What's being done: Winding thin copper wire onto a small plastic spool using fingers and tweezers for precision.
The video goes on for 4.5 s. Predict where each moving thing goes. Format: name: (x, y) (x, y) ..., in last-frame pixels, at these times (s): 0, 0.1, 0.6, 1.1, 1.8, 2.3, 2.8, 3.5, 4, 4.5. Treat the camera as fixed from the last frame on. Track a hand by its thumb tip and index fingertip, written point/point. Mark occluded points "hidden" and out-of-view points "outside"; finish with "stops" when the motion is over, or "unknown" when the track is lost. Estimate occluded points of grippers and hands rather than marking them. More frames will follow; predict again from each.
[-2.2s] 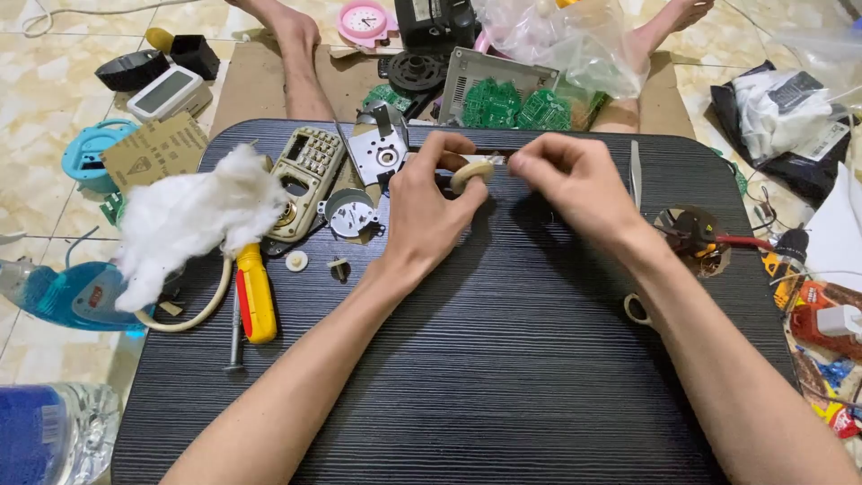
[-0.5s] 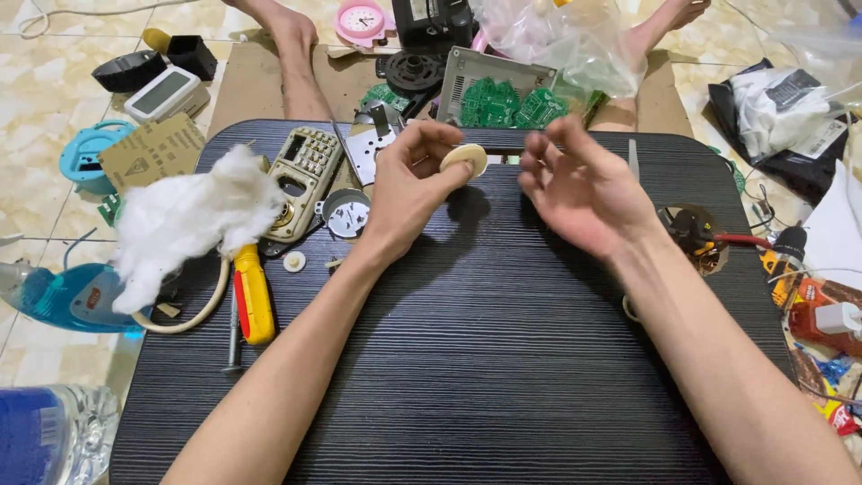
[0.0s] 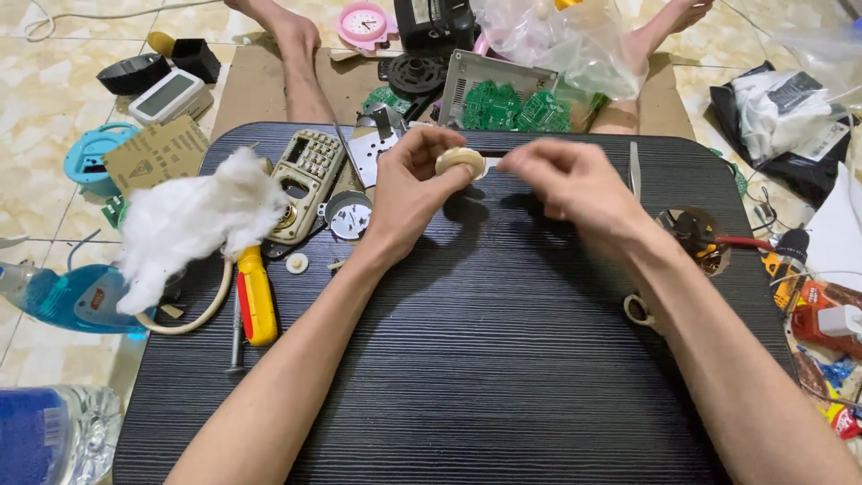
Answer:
cream plastic spool with copper wire: (461, 163) (460, 164) (465, 171) (465, 168) (457, 165) (470, 176) (491, 199) (444, 167) (373, 168) hidden
left hand: (474, 170)/(466, 141) (474, 172)/(465, 142) (477, 177)/(471, 146) (478, 178)/(471, 149) (477, 176)/(469, 153) (489, 189)/(475, 137) (507, 210)/(493, 126) (459, 177)/(485, 142) (387, 163)/(418, 138) (480, 186)/(493, 174)
right hand: (510, 160)/(503, 163) (503, 200)/(497, 203) (559, 110)/(537, 124) (589, 109)/(567, 108) (491, 173)/(482, 173) (507, 150)/(493, 160) (494, 152)/(489, 160) (527, 124)/(522, 140) (569, 128)/(572, 137) (508, 169)/(488, 160)

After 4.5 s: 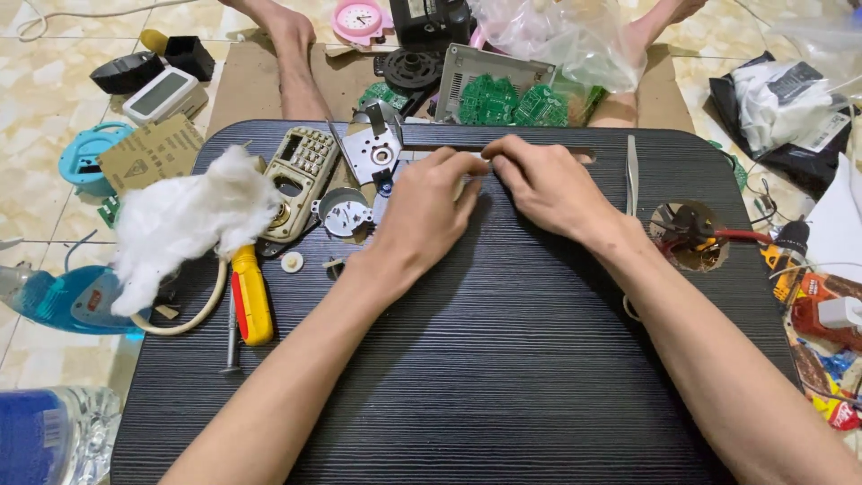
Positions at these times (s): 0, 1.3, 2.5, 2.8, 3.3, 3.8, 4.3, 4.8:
cream plastic spool with copper wire: hidden hidden hidden hidden (445, 179) (423, 174) (431, 165) (419, 158)
left hand: (472, 183)/(486, 171) (501, 170)/(491, 164) (468, 186)/(481, 157) (461, 186)/(473, 164) (451, 176)/(458, 148) (437, 160)/(445, 103) (391, 94)/(464, 103) (381, 94)/(453, 91)
right hand: (501, 166)/(481, 157) (544, 181)/(504, 147) (532, 170)/(531, 164) (552, 172)/(554, 164) (492, 218)/(463, 191) (487, 190)/(473, 172) (442, 250)/(433, 228) (466, 221)/(460, 161)

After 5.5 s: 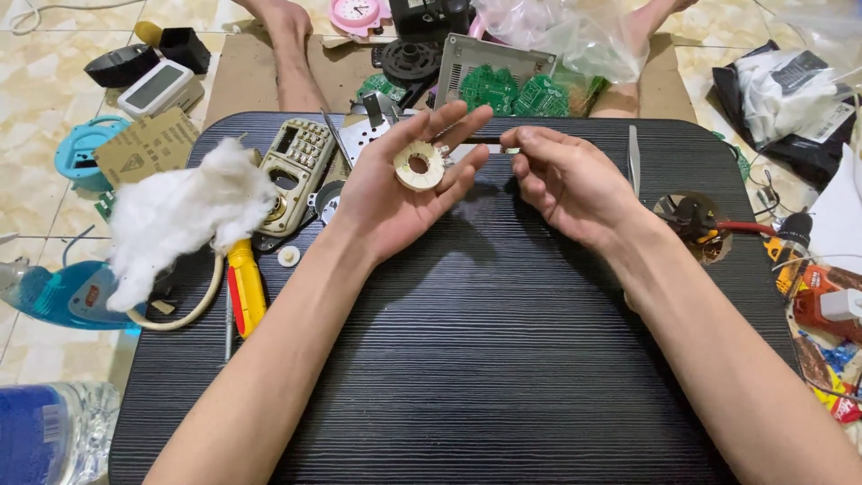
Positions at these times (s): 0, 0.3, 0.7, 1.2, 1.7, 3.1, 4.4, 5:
cream plastic spool with copper wire: (419, 166) (432, 160) (419, 164) (452, 166) (446, 159) (464, 166) (468, 166) (459, 153)
left hand: (422, 115)/(461, 107) (429, 98)/(484, 90) (414, 103)/(468, 97) (474, 150)/(489, 137) (458, 141)/(459, 147) (479, 175)/(483, 153) (492, 181)/(475, 171) (475, 160)/(470, 155)
right hand: (526, 133)/(506, 138) (462, 226)/(458, 209) (489, 163)/(474, 170) (494, 148)/(488, 160) (537, 119)/(523, 141) (536, 136)/(517, 148) (499, 168)/(496, 158) (524, 161)/(520, 152)

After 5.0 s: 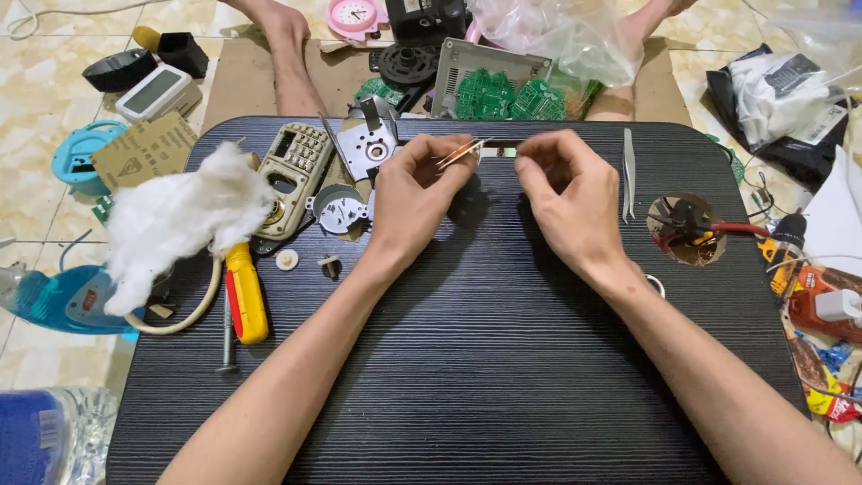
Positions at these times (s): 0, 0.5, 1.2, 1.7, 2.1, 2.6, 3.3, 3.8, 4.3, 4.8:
cream plastic spool with copper wire: (459, 154) (460, 163) (467, 165) (470, 167) (470, 167) (471, 166) (457, 162) (441, 148) (443, 146) (458, 153)
metal tweezers: (628, 175) (628, 175) (567, 145) (562, 146) (563, 148) (564, 150) (603, 144) (577, 142) (582, 149) (592, 160)
left hand: (475, 161)/(470, 156) (470, 176)/(467, 173) (472, 175)/(476, 162) (474, 175)/(477, 164) (473, 176)/(478, 167) (476, 178)/(475, 166) (474, 169)/(465, 163) (461, 155)/(451, 145) (447, 143)/(440, 124) (459, 145)/(463, 130)
right hand: (524, 162)/(520, 153) (615, 183)/(643, 175) (541, 135)/(539, 147) (528, 134)/(527, 149) (534, 134)/(526, 153) (547, 136)/(533, 159) (591, 118)/(574, 146) (556, 159)/(580, 159) (543, 158)/(549, 138) (488, 171)/(478, 183)

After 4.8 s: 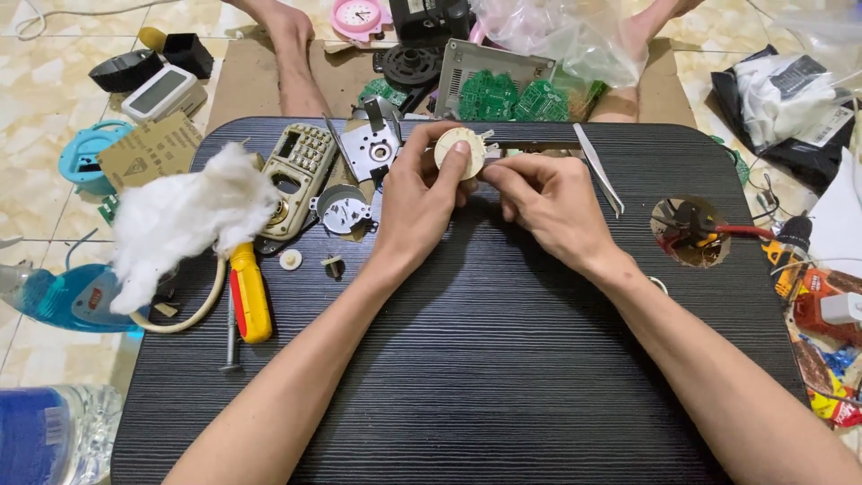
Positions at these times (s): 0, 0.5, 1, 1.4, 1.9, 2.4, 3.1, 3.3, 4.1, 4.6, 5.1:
cream plastic spool with copper wire: (459, 152) (453, 152) (462, 156) (464, 154) (470, 168) stops
metal tweezers: (598, 168) (598, 168) (598, 168) (598, 168) (580, 146) (571, 129) (569, 146) (561, 146) (561, 153) stops
left hand: (461, 144)/(464, 129) (455, 148)/(444, 131) (468, 148)/(466, 136) (467, 145)/(463, 134) (486, 175)/(469, 167) (486, 180)/(469, 172) (484, 183)/(469, 174) (481, 178)/(466, 172) (473, 177)/(460, 169) (475, 179)/(462, 172) (479, 181)/(464, 175)
right hand: (490, 171)/(480, 183) (519, 154)/(506, 163) (492, 165)/(487, 183) (533, 134)/(524, 182) (589, 173)/(610, 179) (570, 134)/(578, 147) (554, 134)/(562, 132) (547, 137)/(553, 137) (527, 145)/(533, 152) (522, 147)/(527, 158) (531, 142)/(532, 155)

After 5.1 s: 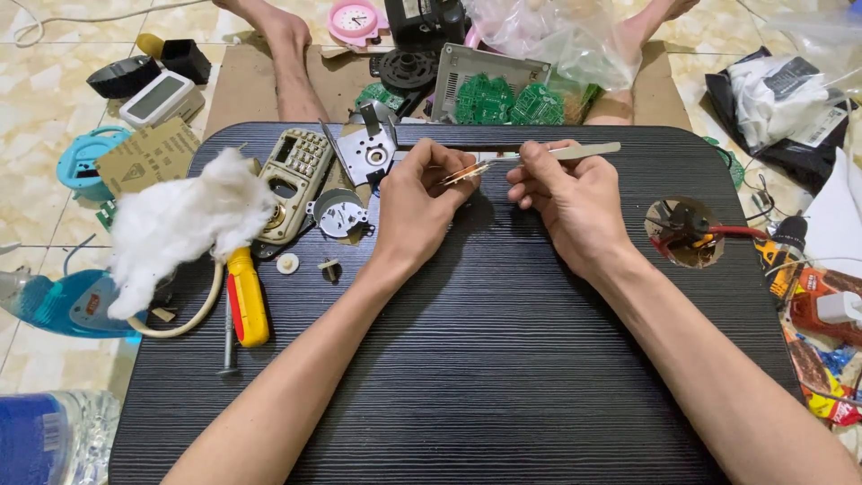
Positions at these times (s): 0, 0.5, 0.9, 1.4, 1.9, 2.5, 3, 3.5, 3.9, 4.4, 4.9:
cream plastic spool with copper wire: (466, 174) (467, 170) (462, 168) (464, 167) (461, 171) (460, 170) (448, 160) (441, 155) (442, 157) (462, 170) (463, 172)
metal tweezers: (558, 154) (559, 153) (554, 140) (574, 157) (558, 169) (602, 179) (602, 179) (606, 182) (599, 180) stops
left hand: (477, 181)/(462, 175) (475, 179)/(464, 171) (470, 176)/(464, 166) (466, 176)/(462, 165) (461, 179)/(458, 172) (460, 179)/(455, 172) (451, 169)/(444, 163) (442, 166)/(437, 159) (443, 168)/(438, 161) (463, 180)/(458, 176) (467, 180)/(459, 175)
right hand: (529, 142)/(530, 156) (529, 142)/(532, 156) (527, 153)/(535, 165) (585, 172)/(586, 144) (571, 177)/(577, 178) (473, 259)/(501, 269) (513, 201)/(500, 192) (504, 178)/(510, 162) (531, 194)/(541, 195) (500, 187)/(496, 159) (502, 177)/(495, 176)

